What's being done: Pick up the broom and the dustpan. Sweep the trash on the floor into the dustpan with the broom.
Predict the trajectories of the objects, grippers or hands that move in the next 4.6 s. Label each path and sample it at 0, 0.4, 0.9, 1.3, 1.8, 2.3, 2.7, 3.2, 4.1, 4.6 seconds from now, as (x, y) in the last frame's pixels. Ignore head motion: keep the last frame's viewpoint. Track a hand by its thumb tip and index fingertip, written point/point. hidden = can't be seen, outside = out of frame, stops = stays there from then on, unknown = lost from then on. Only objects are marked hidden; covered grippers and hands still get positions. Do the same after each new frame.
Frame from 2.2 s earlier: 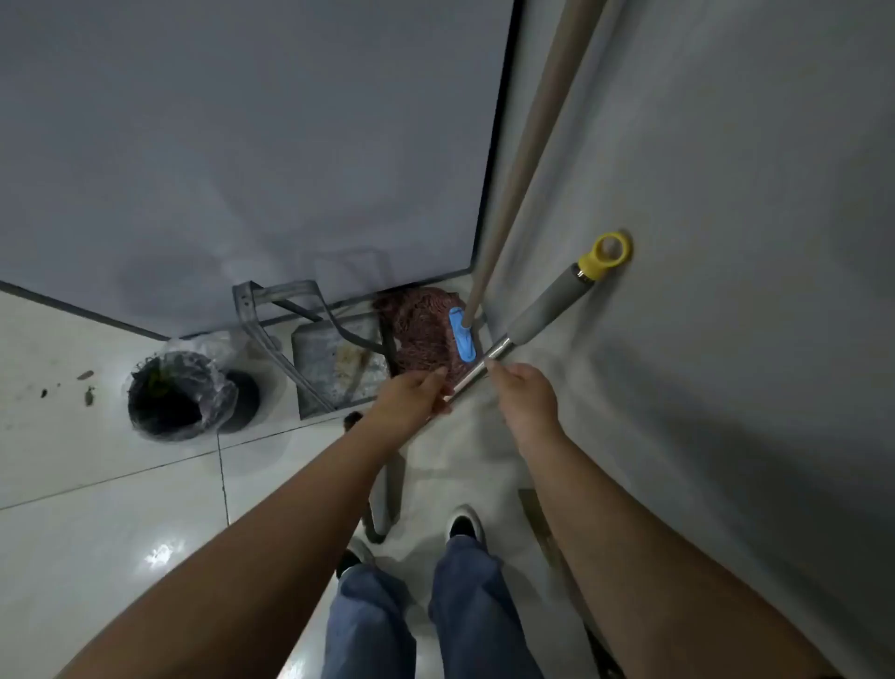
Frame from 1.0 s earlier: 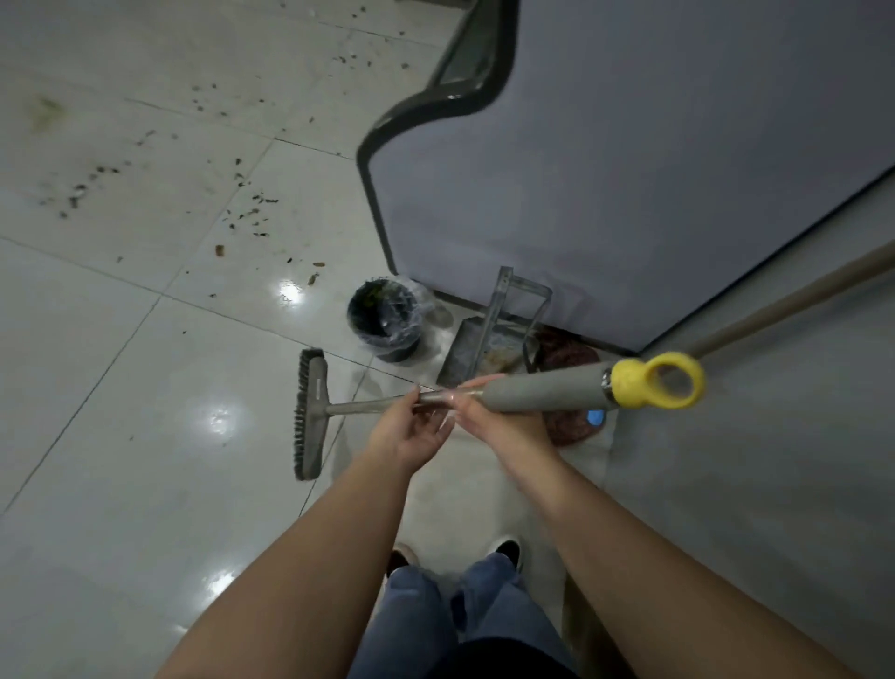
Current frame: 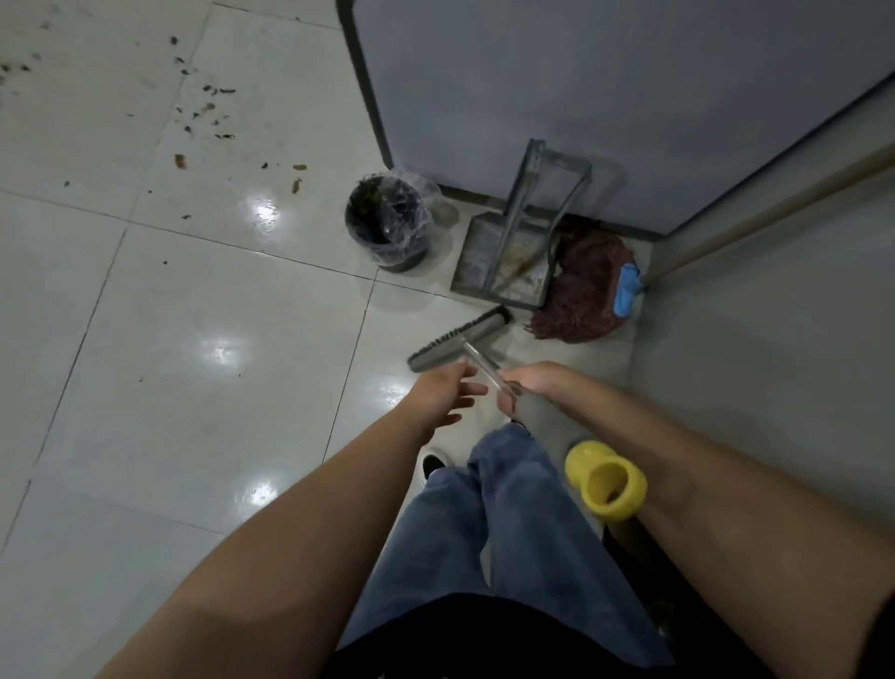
grey broom with yellow loop: (498, 379) (592, 320) (592, 319) (598, 324) (676, 347) (714, 358) (560, 421) (306, 408) (135, 184) (129, 76)
metal dustpan with tall handle: (508, 252) (508, 252) (508, 252) (527, 259) (517, 265) (483, 292) (383, 383) (212, 466) (142, 334) (107, 264)
left hand: (464, 353)/(480, 369) (530, 247)/(538, 270) (562, 170)/(551, 194) (558, 151)/(569, 169) (538, 161)/(549, 170) (480, 193)/(498, 205) (228, 328)/(274, 360) outside outside outside
right hand: (498, 377)/(504, 386) (586, 319)/(598, 332) (577, 305)/(595, 326) (583, 307)/(594, 330) (660, 347)/(694, 359) (684, 351)/(710, 368) (545, 414)/(566, 446) (299, 405)/(311, 417) (141, 197)/(121, 188) (136, 82)/(113, 73)

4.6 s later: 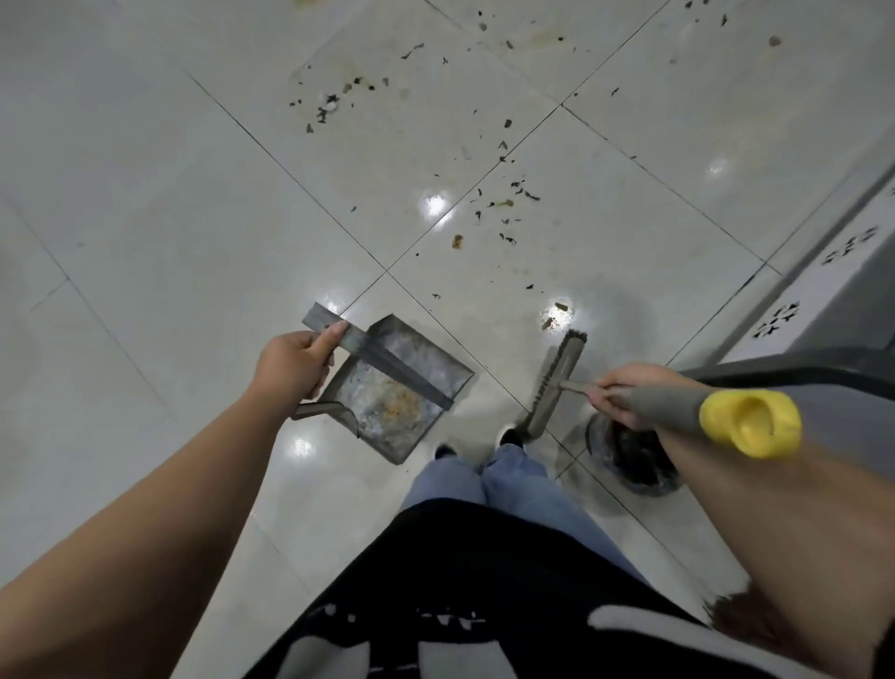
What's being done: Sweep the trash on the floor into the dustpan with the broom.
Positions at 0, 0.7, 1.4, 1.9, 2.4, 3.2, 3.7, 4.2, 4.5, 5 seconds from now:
grey broom with yellow loop: (601, 393) (622, 309) (661, 330) (583, 277) (499, 119) (437, 104) outside (428, 205) (463, 176) (443, 159)
metal dustpan with tall handle: (392, 385) (410, 248) (440, 277) (400, 229) (353, 166) (309, 136) (347, 148) (386, 293) (407, 336) (385, 276)
scraps of leaves and peel: (503, 196) (503, 196) (503, 196) (503, 196) (506, 197) (476, 151) (503, 107) stops
left hand: (342, 319)/(326, 363) (388, 213)/(366, 241) (412, 208)/(391, 240) (382, 177)/(353, 205) (328, 134)/(306, 150) (278, 84)/(263, 110) (324, 121)/(320, 136) (356, 263)/(356, 284) (372, 316)/(375, 340) (372, 250)/(370, 280)
right hand: (595, 387)/(596, 396) (625, 311)/(617, 306) (649, 364)/(663, 367) (592, 278)/(592, 261) (508, 123)/(504, 110) (440, 115)/(443, 99) (524, 8)/outside (434, 214)/(440, 198) (472, 182)/(474, 168) (446, 172)/(458, 154)

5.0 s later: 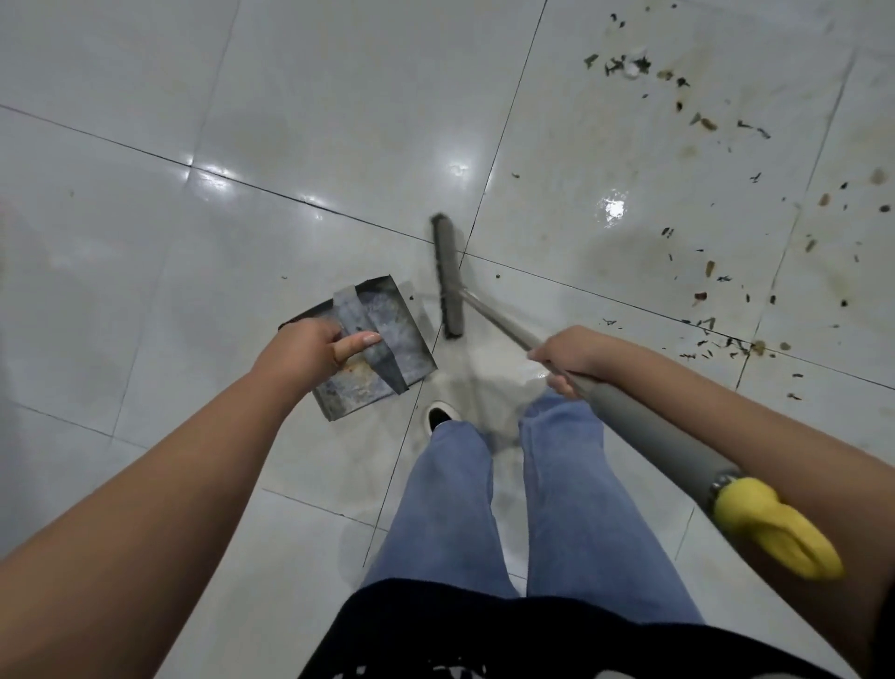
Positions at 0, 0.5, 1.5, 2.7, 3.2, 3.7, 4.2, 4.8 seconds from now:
grey broom with yellow loop: (538, 350) (821, 305) outside outside outside outside outside outside
metal dustpan with tall handle: (366, 350) (550, 273) (685, 5) outside outside outside outside outside
scraps of leaves and peel: (706, 291) (706, 291) (706, 291) (750, 65) (761, 58) (804, 54) (832, 143) (891, 143)
left hand: (373, 333)/(327, 359) (542, 279)/(505, 291) outside outside outside outside outside outside
right hand: (528, 356)/(548, 374) (810, 316)/(834, 329) outside outside outside outside outside outside

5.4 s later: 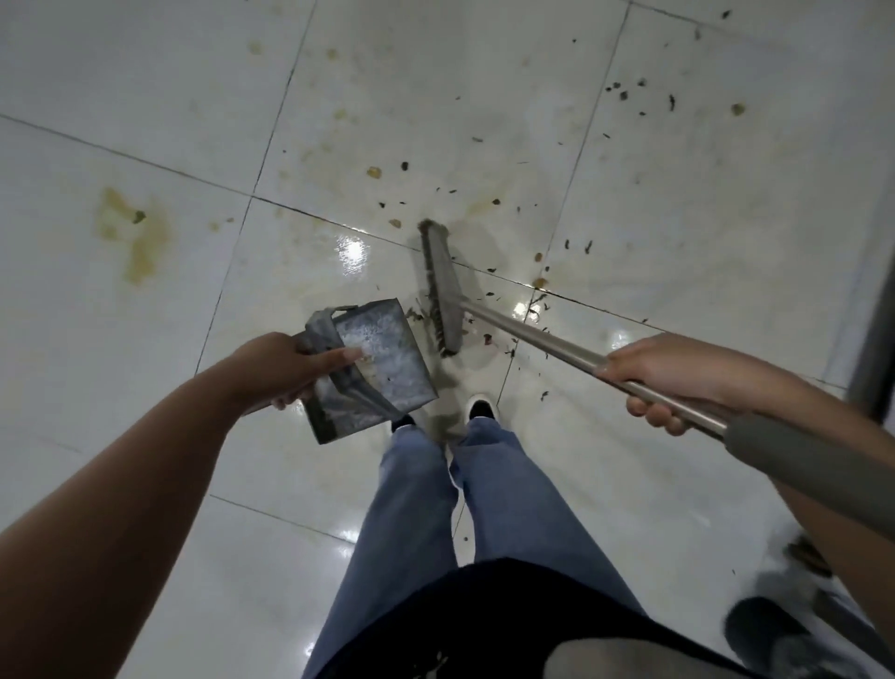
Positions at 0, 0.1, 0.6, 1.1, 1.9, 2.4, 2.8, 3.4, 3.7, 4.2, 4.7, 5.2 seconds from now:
grey broom with yellow loop: (573, 354) (621, 365) (798, 422) (560, 368) (467, 433) (489, 435) (423, 364) (627, 333) (648, 248) (556, 167) (449, 168) (347, 201)
metal dustpan with tall handle: (366, 370) (391, 363) (529, 345) (398, 313) (302, 326) (300, 339) (277, 337) (363, 282) (457, 229) (368, 216) (267, 283) (188, 300)
scraps of leaves and peel: (468, 322) (464, 303) (617, 327) (467, 284) (374, 285) (381, 294) (354, 249) (387, 219) (387, 219) (387, 219) (347, 223) (367, 218)
left hand: (356, 351)/(312, 391) (383, 341)/(336, 381) (538, 313)/(466, 333) (406, 287)/(348, 314) (320, 332)/(273, 353) (325, 322)/(259, 343) (288, 314)/(225, 346) (355, 254)/(304, 285) (442, 223)/(396, 250) (358, 207)/(317, 252) (258, 265)/(243, 323) (163, 279)/(180, 351)
right hand: (591, 368)/(606, 379) (642, 382)/(652, 396) (788, 429)/(805, 428) (553, 374)/(567, 383) (458, 443)/(460, 453) (482, 454)/(477, 459) (417, 368)/(421, 379) (615, 344)/(623, 345) (638, 261)/(646, 260) (554, 198)/(553, 189) (474, 199)/(457, 181) (359, 208)/(356, 205)

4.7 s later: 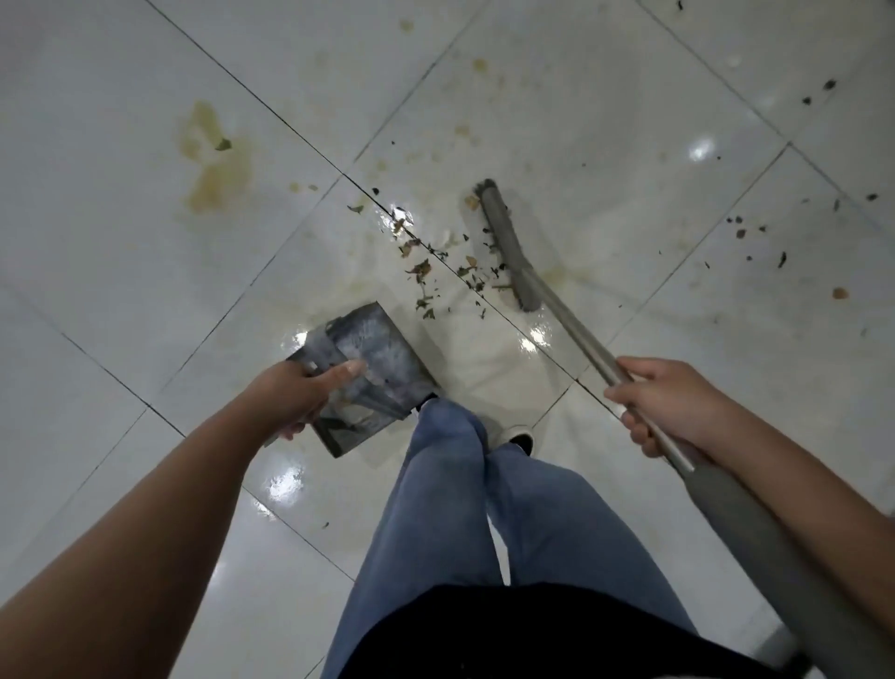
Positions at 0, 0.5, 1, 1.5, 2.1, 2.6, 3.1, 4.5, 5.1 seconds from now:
grey broom with yellow loop: (598, 356) (472, 316) (484, 248) (555, 217) (536, 250) (529, 250) (226, 176) outside outside
metal dustpan with tall handle: (365, 378) (283, 371) (297, 325) (323, 337) (385, 293) (317, 293) (77, 331) outside outside
scraps of leaves and peel: (434, 262) (457, 263) (487, 235) (496, 259) (498, 250) stops
left hand: (365, 361)/(326, 409) (271, 353)/(253, 415) (321, 309)/(292, 372) (336, 290)/(309, 359) (401, 277)/(360, 329) (291, 237)/(251, 325) outside outside outside
right hand: (608, 394)/(605, 381) (481, 326)/(482, 329) (492, 261)/(482, 261) (559, 221)/(562, 226) (528, 254)/(528, 259) (538, 262)/(519, 247) (228, 192)/(218, 186) (111, 2)/outside outside

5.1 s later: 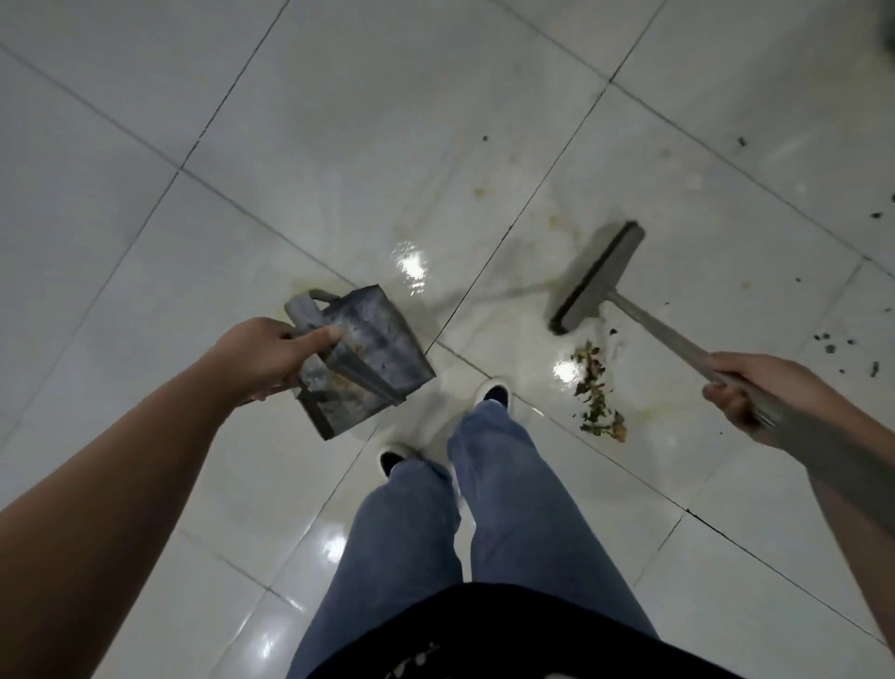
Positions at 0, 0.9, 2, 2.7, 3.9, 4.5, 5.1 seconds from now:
grey broom with yellow loop: (703, 361) (603, 161) (722, 223) outside outside outside outside
metal dustpan with tall handle: (362, 360) (401, 106) (623, 42) (792, 81) outside outside outside
left hand: (347, 326)/(296, 376) (402, 72)/(349, 110) (650, 52)/(594, 47) (813, 74)/(746, 41) outside outside outside
right hand: (698, 360)/(703, 373) (603, 162)/(596, 160) (723, 229)/(721, 235) outside/(882, 239) outside outside outside

